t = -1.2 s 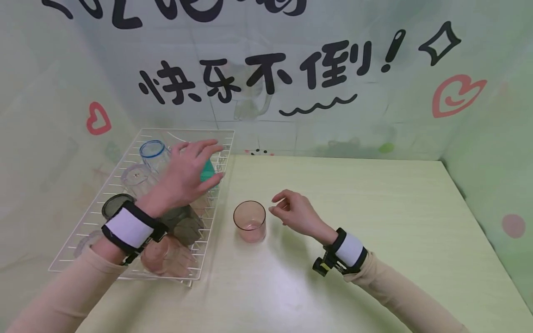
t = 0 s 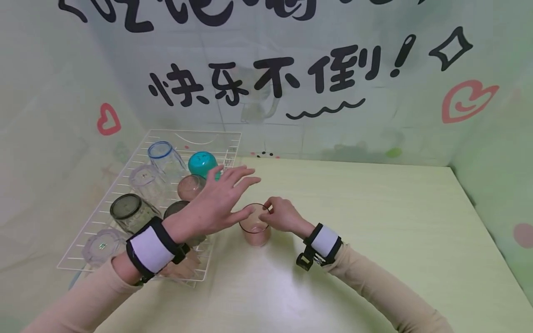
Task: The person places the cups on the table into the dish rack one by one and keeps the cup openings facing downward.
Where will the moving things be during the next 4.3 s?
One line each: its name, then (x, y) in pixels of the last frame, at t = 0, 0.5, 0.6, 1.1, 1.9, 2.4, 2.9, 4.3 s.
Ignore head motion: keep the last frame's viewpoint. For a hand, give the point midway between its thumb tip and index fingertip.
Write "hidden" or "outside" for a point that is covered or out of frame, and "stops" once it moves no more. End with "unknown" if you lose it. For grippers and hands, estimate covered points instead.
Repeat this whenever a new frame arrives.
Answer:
translucent pink cup: (256, 226) (256, 228) (257, 228) (263, 229) (270, 209) (271, 200) stops
left hand: (253, 193) (252, 195) (252, 196) (251, 200) (251, 201) (254, 200) (259, 200) (266, 199)
right hand: (260, 213) (262, 215) (263, 215) (268, 218) (277, 201) (275, 197) (271, 197) (267, 197)

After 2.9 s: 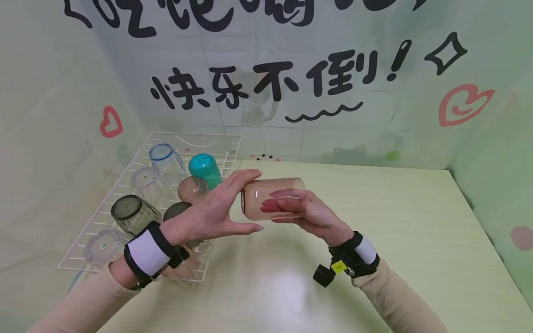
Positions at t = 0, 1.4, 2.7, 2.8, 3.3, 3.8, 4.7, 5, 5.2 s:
translucent pink cup: (273, 199) (270, 199) (221, 139) (218, 135) (208, 132) (208, 135) (213, 142) stops
left hand: (258, 201) (265, 200) (218, 140) (215, 137) (204, 132) (206, 132) (212, 137) (214, 140) (215, 142)
right hand: (269, 198) (265, 198) (301, 196) (302, 197) (307, 200) (308, 203) (310, 205) stops

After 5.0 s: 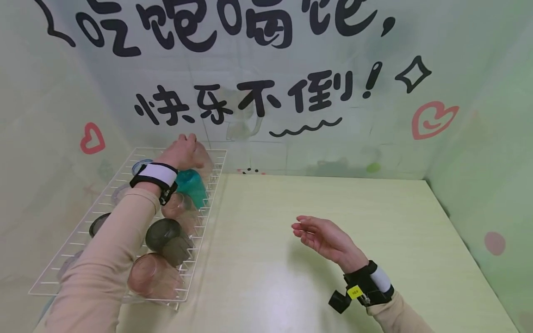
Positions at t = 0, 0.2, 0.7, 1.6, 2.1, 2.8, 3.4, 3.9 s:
left hand: (199, 153) (201, 155) (202, 157) (202, 159) (202, 159) (202, 160) (201, 142) unknown

